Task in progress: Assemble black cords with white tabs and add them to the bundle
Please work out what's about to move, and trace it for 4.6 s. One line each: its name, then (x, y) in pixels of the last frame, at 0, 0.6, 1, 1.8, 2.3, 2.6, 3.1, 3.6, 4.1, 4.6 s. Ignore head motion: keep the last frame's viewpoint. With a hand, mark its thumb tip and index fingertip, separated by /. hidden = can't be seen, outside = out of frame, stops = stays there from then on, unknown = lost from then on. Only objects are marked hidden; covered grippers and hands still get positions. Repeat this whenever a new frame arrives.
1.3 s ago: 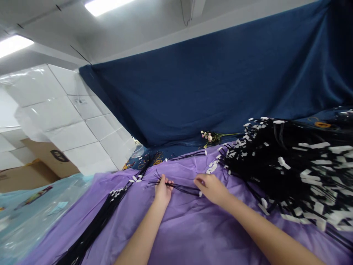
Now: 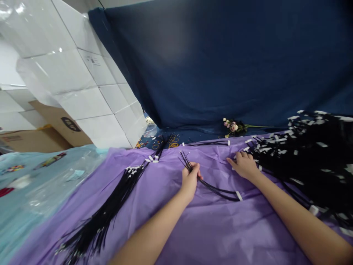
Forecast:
left hand: (200, 164)/(197, 168) (202, 168)/(199, 169) (203, 169)/(200, 170) (205, 173)/(201, 172) (205, 173)/(201, 172) (205, 174)/(201, 172) (204, 174)/(201, 172) (204, 174)/(201, 172) (194, 165)/(197, 169) (189, 164)/(194, 169)
right hand: (229, 158)/(235, 154) (229, 160)/(229, 158) (226, 162)/(223, 159) (224, 165)/(227, 161) (226, 164)/(227, 162) (226, 164)/(226, 164) (228, 164)/(229, 164) (226, 165)/(225, 163) (228, 161)/(225, 158) (228, 163)/(224, 162)

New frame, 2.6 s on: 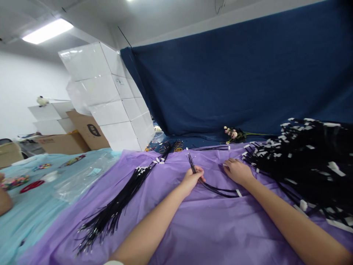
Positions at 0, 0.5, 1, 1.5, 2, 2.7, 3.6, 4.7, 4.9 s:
small bunch of black cords joined by a white tab: (211, 187) (211, 187) (210, 187) (206, 188) (204, 186) (205, 190) (203, 188) (192, 179) (194, 177)
small white tab: hidden hidden hidden hidden (226, 164) (205, 177) (203, 173) (181, 159) (180, 158)
left hand: (204, 171)/(202, 171) (204, 171)/(202, 171) (204, 172)/(202, 171) (196, 163)/(198, 168) (191, 163)/(196, 168) (206, 169)/(206, 175) (204, 170)/(202, 171) (181, 158)/(178, 163) (180, 158)/(178, 161)
right hand: (225, 166)/(226, 166) (227, 166)/(228, 166) (225, 166)/(224, 165) (227, 162)/(225, 160) (227, 164)/(224, 164) (205, 178)/(206, 177) (208, 179)/(205, 177) (208, 186)/(201, 188) (213, 177)/(203, 179)

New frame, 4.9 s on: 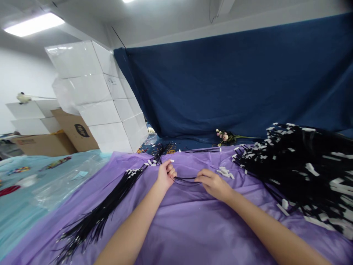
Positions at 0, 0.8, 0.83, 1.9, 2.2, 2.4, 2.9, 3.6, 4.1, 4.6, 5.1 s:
small bunch of black cords joined by a white tab: (185, 180) (186, 184) (186, 184) (194, 176) (199, 165) (204, 158) (214, 157) (213, 160) (212, 168) stops
small white tab: (172, 160) (184, 166) (186, 167) (171, 161) (171, 160) (178, 162) (188, 169) (189, 173) (189, 171) (187, 170) (183, 168)
left hand: (172, 160)/(170, 164) (184, 165)/(180, 166) (185, 165)/(181, 167) (169, 160)/(168, 162) (169, 160)/(169, 161) (177, 162)/(176, 164) (188, 167)/(186, 170) (190, 169)/(189, 172) (190, 168)/(189, 172) (188, 166)/(187, 172) (185, 165)/(184, 170)
right hand: (204, 180)/(194, 182) (201, 173)/(201, 172) (200, 173)/(200, 172) (218, 157)/(216, 160) (221, 157)/(222, 156) (213, 169)/(214, 165) (206, 178)/(198, 174) (197, 182)/(193, 175) (193, 186)/(195, 181) (192, 186)/(195, 178) (197, 176)/(204, 159)

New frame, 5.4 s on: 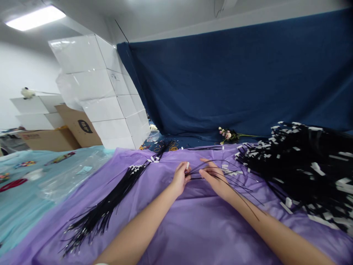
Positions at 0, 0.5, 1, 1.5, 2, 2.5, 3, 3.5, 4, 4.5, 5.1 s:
small bunch of black cords joined by a white tab: (218, 171) (218, 168) (215, 170) (220, 171) (203, 156) (184, 177) (175, 189) (186, 188) (180, 190) (176, 191) (173, 194)
small white tab: (188, 165) (188, 164) (188, 164) (190, 161) (183, 122) (166, 116) (170, 120) (174, 123) (176, 125) (174, 126) (174, 128)
left hand: (189, 162)/(187, 168) (190, 161)/(188, 168) (189, 161)/(188, 167) (191, 158)/(194, 160) (183, 119)/(185, 118) (163, 110)/(169, 107) (170, 115)/(176, 116) (174, 116)/(180, 120) (176, 119)/(184, 122) (175, 120)/(184, 120) (175, 121)/(184, 123)
right hand: (201, 170)/(199, 164) (210, 160)/(208, 164) (197, 177)/(198, 183) (199, 172)/(203, 174) (195, 135)/(198, 141) (183, 140)/(190, 152) (208, 126)/(206, 131) (268, 95)/(239, 94) (317, 81)/(258, 84) (208, 130)/(209, 129) (205, 134)/(204, 135)

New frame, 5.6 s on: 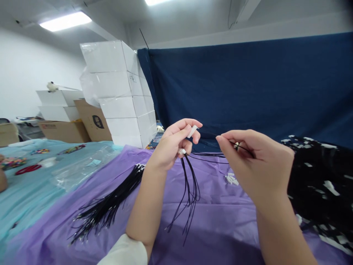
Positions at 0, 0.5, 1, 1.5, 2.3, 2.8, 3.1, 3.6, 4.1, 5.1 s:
small bunch of black cords joined by a white tab: (191, 190) (191, 190) (190, 190) (188, 191) (192, 194) (190, 194) (190, 194) (197, 195) (193, 187) (194, 189)
small white tab: (192, 131) (192, 133) (192, 135) (191, 136) (202, 142) (202, 142) (204, 143) (208, 139) (190, 124) (195, 125)
left hand: (195, 125)/(201, 127) (195, 127)/(200, 128) (196, 129)/(201, 129) (195, 130)/(200, 128) (208, 136)/(211, 132) (209, 136)/(210, 131) (210, 136)/(211, 131) (213, 132)/(207, 146) (193, 118)/(194, 130) (197, 119)/(199, 132)
right hand: (225, 138)/(223, 143) (225, 141)/(221, 142) (224, 143)/(220, 146) (224, 147)/(219, 147) (219, 144)/(217, 148) (220, 142)/(215, 146) (221, 142)/(216, 146) (224, 137)/(220, 138) (204, 158)/(202, 158) (197, 158)/(197, 161)

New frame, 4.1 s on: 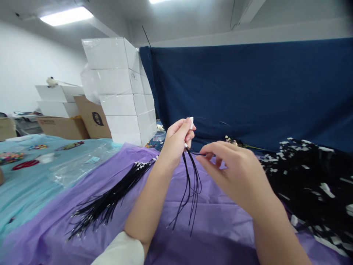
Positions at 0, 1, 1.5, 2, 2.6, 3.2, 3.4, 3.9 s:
small bunch of black cords joined by a white tab: (192, 185) (193, 187) (196, 184) (194, 178) (195, 180) (194, 184) (194, 184) (196, 182)
right hand: (204, 157)/(202, 157) (197, 157)/(197, 160) (198, 150)/(198, 152) (215, 146)/(219, 139) (277, 118)/(270, 110) (207, 162)/(209, 159) (202, 163)/(207, 165) (216, 147)/(222, 140)

